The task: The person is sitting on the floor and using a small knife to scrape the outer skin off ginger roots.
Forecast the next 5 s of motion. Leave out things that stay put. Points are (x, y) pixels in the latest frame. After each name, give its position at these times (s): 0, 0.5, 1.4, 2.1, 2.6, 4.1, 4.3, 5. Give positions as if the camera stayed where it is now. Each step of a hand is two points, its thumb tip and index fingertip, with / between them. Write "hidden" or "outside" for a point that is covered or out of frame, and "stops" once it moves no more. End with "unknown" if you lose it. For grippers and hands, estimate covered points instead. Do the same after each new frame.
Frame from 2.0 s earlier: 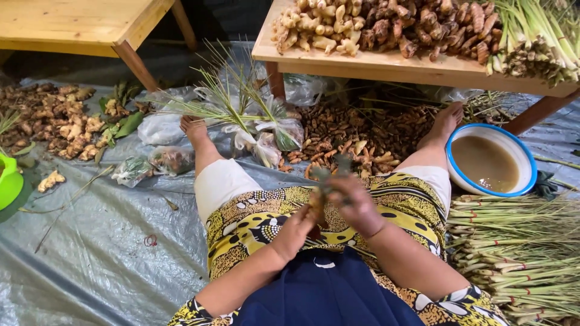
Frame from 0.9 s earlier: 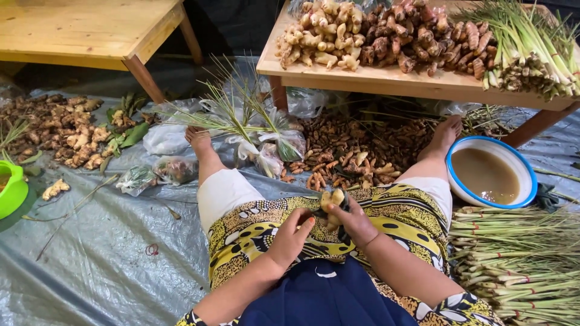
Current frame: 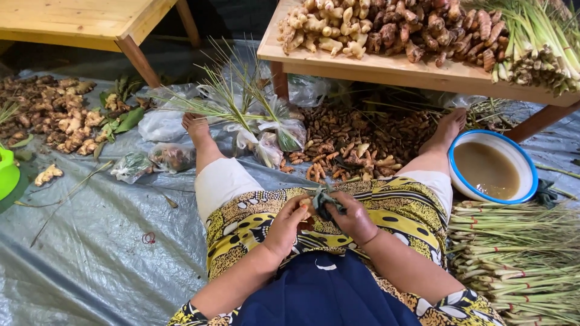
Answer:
pale knobby ginger root: (306, 207) (315, 206) (315, 198) (307, 202) (312, 204) stops
dark green cloth: (325, 201) (337, 200) (341, 194) (344, 185) (355, 181) (355, 195) (356, 198) (344, 206)
left hand: (304, 206)/(308, 196) (312, 215)/(314, 194) (307, 207)/(309, 192) (308, 204)/(307, 196) (316, 210)/(313, 204) (306, 205)/(300, 186) (307, 206)/(306, 193) (309, 212)/(309, 201)
right hand: (324, 205)/(325, 195) (331, 196)/(330, 189) (330, 188)/(332, 177) (330, 187)/(331, 178) (348, 180)/(353, 173) (343, 190)/(349, 185) (361, 179)/(355, 179) (338, 201)/(334, 195)

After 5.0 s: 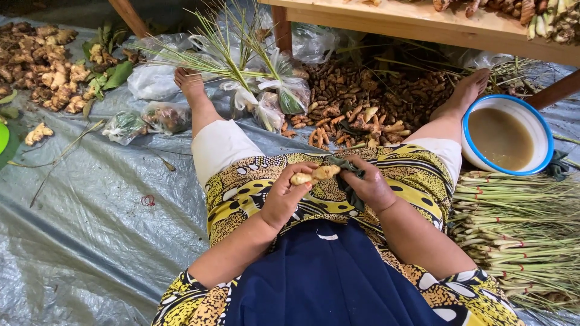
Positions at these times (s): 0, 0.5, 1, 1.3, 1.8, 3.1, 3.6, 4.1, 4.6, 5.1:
pale knobby ginger root: (315, 174) (321, 187) (322, 185) (323, 185) (326, 187) (322, 197) (324, 187) (324, 197) (322, 189) (326, 187)
dark green cloth: (347, 177) (356, 164) (340, 179) (360, 161) (335, 167) (336, 177) (353, 161) (331, 169) (337, 174) (346, 170)
left hand: (310, 183)/(311, 172) (320, 195)/(325, 184) (318, 193)/(325, 182) (324, 189)/(324, 183) (324, 196)/(327, 184) (330, 192)/(332, 179) (319, 186)/(321, 172) (322, 192)/(328, 182) stops
right hand: (341, 172)/(337, 165) (360, 158)/(356, 155) (339, 168)/(333, 167) (359, 159)/(355, 152) (336, 167)/(330, 159) (329, 184)/(328, 169) (350, 165)/(349, 157) (330, 177)/(327, 166) (330, 173)/(337, 162) (349, 160)/(344, 154)

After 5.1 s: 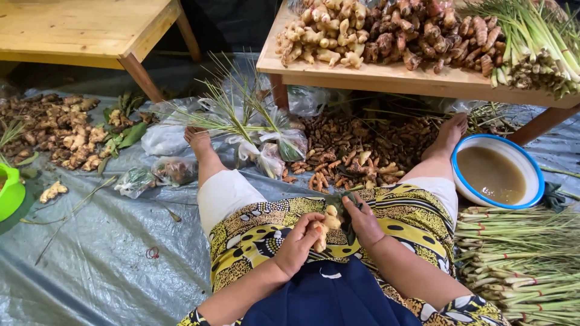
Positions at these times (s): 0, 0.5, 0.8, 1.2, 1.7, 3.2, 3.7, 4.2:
right hand: (346, 200)/(341, 194) (340, 207)/(334, 203) (335, 209)/(331, 202) (338, 207)/(336, 205) (335, 212)/(333, 210) (333, 216)/(332, 212) (331, 214)/(334, 207) (334, 222)/(337, 213)

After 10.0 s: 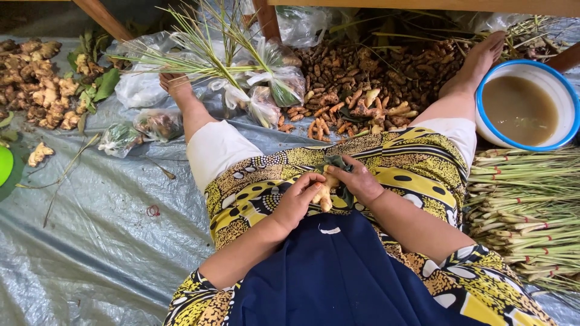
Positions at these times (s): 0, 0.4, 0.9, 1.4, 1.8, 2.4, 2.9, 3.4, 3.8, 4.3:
pale knobby ginger root: (324, 190) (325, 189) (324, 183) (322, 195) (328, 185) (336, 182) (339, 181) (326, 189) (324, 187) (332, 187)
dark green cloth: (337, 169) (340, 170) (349, 164) (326, 175) (338, 155) (338, 165) (330, 167) (326, 174) (325, 173) (334, 167)
left hand: (320, 184)/(325, 179) (318, 184)/(324, 178) (314, 181)/(318, 174) (317, 185)/(319, 176) (318, 186)/(322, 175) (325, 186)/(332, 194) (328, 192)/(330, 204) (344, 204)/(334, 196) (335, 197)/(333, 198) (334, 200)/(324, 187)
right hand: (329, 167)/(331, 161) (331, 166)/(333, 160) (348, 153)/(348, 152) (321, 181)/(317, 168) (347, 156)/(341, 153) (340, 165)/(339, 161) (346, 168)/(335, 154) (327, 177)/(322, 166) (327, 177)/(325, 166) (336, 161)/(338, 157)

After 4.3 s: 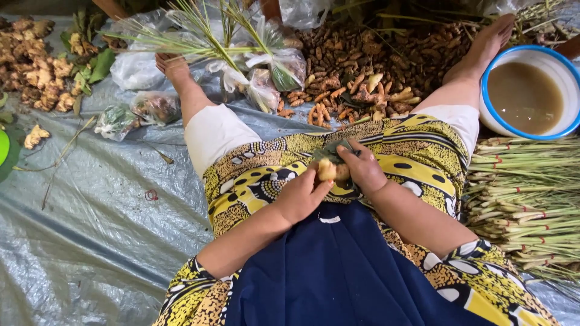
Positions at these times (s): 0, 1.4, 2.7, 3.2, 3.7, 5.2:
pale knobby ginger root: (331, 171) (326, 165) (321, 191) (325, 196) (322, 203) (332, 189)
dark green cloth: (333, 152) (340, 156) (320, 153) (322, 156) (320, 170) (330, 157)
left hand: (333, 184)/(323, 172) (332, 173)/(324, 148) (305, 159)/(332, 183) (330, 171)/(337, 192) (326, 172)/(333, 186) (345, 160)/(345, 169)
right hand: (336, 146)/(338, 142) (338, 144)/(335, 145) (322, 172)/(315, 146) (334, 165)/(321, 145) (470, 125)/(477, 108) (460, 94)/(446, 91)

